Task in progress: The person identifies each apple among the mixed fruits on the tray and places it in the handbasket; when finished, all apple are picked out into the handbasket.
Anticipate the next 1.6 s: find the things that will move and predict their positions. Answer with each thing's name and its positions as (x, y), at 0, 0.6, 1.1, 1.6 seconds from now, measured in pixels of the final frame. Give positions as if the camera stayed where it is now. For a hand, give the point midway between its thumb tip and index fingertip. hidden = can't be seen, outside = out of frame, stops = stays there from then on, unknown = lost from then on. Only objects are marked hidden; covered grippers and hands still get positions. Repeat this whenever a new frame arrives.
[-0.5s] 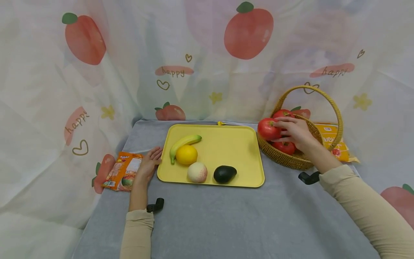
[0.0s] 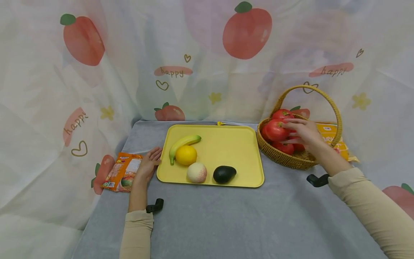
red apple: (277, 130) (287, 132) (293, 133) hidden
right hand: (289, 122) (298, 123) (307, 125) unknown

